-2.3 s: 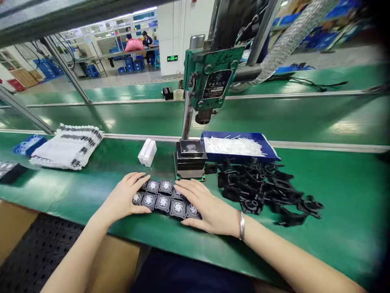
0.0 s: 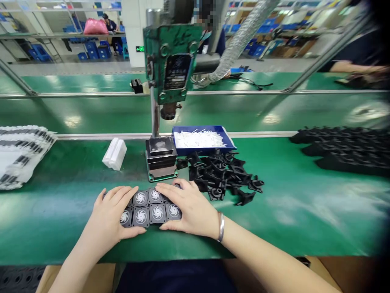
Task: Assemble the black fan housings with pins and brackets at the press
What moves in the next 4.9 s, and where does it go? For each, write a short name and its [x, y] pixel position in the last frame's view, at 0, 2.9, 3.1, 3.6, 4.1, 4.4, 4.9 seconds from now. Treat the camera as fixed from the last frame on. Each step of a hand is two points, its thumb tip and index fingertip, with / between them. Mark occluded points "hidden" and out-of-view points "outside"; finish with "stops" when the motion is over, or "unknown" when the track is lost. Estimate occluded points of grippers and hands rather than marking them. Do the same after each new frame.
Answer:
bunch of white pins: hidden [189, 237] [189, 236] [185, 242] [182, 239] stops
left hand: [140, 223]/[139, 190] [193, 255]/[203, 240] [196, 247]/[201, 239] [201, 247]/[198, 256] [198, 245]/[201, 252] [195, 247]/[198, 259] [190, 241]/[198, 248]

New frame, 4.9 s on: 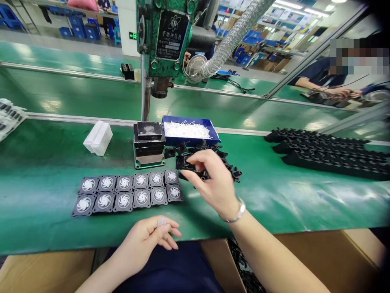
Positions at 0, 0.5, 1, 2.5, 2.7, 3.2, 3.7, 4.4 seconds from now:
bunch of white pins: [162, 222] [162, 224] [163, 216] [151, 222] [151, 226] [146, 220] [147, 221] [150, 220]
left hand: [173, 222]/[179, 229] [171, 222]/[180, 233] [170, 217]/[177, 223] [155, 222]/[167, 226] [156, 226]/[163, 241] [152, 219]/[165, 222] [151, 221]/[164, 230] [153, 219]/[164, 227]
right hand: [177, 176]/[182, 168] [180, 212]/[181, 217] [178, 189]/[178, 189] [156, 195]/[160, 184] [151, 228]/[153, 228] [159, 208]/[164, 214] [164, 195]/[166, 202] [156, 201]/[164, 189]

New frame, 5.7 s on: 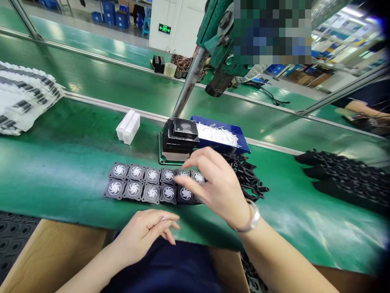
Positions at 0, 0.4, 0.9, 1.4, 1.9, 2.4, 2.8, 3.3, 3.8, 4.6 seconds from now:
bunch of white pins: [165, 219] [166, 220] [165, 215] [165, 216] [155, 219] [153, 213] [155, 213] [151, 215] [150, 215] [139, 214]
left hand: [169, 220]/[180, 225] [170, 221]/[182, 230] [171, 217]/[178, 221] [171, 219]/[178, 223] [158, 220]/[170, 221] [154, 213]/[166, 211] [155, 215]/[163, 221] [151, 216]/[165, 216] [152, 216]/[165, 216] [139, 216]/[155, 215]
right hand: [170, 186]/[178, 176] [173, 216]/[179, 218] [175, 188]/[173, 188] [168, 210]/[174, 197] [160, 174]/[163, 177] [148, 172]/[158, 173] [149, 209]/[153, 199] [154, 186]/[163, 189] [143, 193]/[165, 194] [134, 170]/[145, 175]

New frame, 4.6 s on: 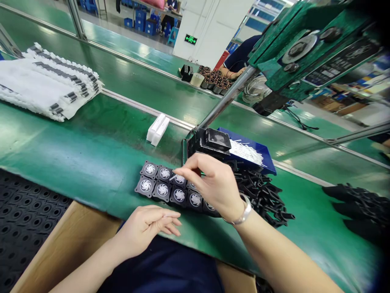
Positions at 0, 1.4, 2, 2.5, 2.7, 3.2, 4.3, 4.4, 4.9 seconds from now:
right hand: [175, 171]/[185, 178] [167, 178]/[179, 173] [167, 183]/[177, 188] [160, 188]/[171, 188] [167, 197]/[176, 181] [149, 166]/[157, 169] [237, 140]/[242, 151] [234, 145]/[238, 153] [243, 142]/[249, 151]

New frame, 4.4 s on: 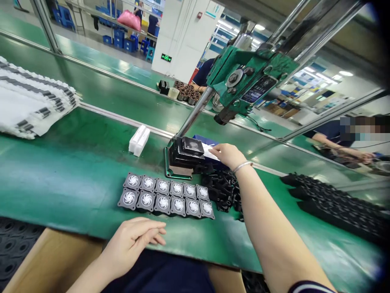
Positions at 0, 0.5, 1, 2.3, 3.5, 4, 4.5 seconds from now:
black fan housing with white impeller: [207, 209] [207, 209] [207, 209] [207, 209] [207, 209] [205, 200] [213, 221]
black plastic bracket: hidden hidden hidden hidden hidden [212, 211] [222, 234]
white pin: hidden [216, 151] [164, 194] hidden hidden hidden hidden
right hand: [208, 151]/[213, 158] [216, 148]/[221, 155] [178, 191]/[175, 192] [122, 204]/[142, 191] [201, 190]/[205, 174] [220, 212]/[215, 208] [228, 244]/[220, 221]

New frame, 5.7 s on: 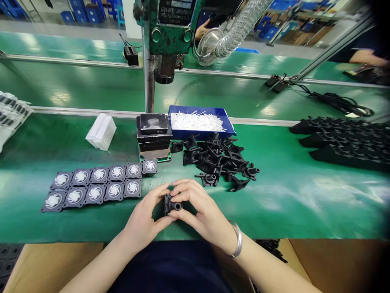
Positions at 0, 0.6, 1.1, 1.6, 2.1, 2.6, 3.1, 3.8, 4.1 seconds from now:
black fan housing with white impeller: [167, 205] [151, 159] [151, 108] [152, 113] [189, 160] [310, 165] [312, 175] stops
black fan housing with white impeller: [149, 166] [149, 166] [149, 166] [149, 166] [149, 167] [150, 167] [183, 200] [179, 204] [177, 205]
black plastic bracket: [174, 205] [155, 151] [153, 98] [156, 101] [199, 159] [330, 164] [331, 172] stops
black plastic bracket: hidden hidden hidden hidden hidden [211, 179] [214, 178] [193, 206] [190, 205]
left hand: [173, 215]/[168, 186] [158, 171]/[152, 145] [160, 111]/[152, 96] [161, 111]/[151, 97] [190, 168]/[195, 151] [150, 171]/[156, 165] [184, 209]/[189, 194] [180, 215]/[176, 186] [178, 213]/[176, 185]
right hand: [171, 214]/[172, 204] [232, 122]/[239, 92] unknown

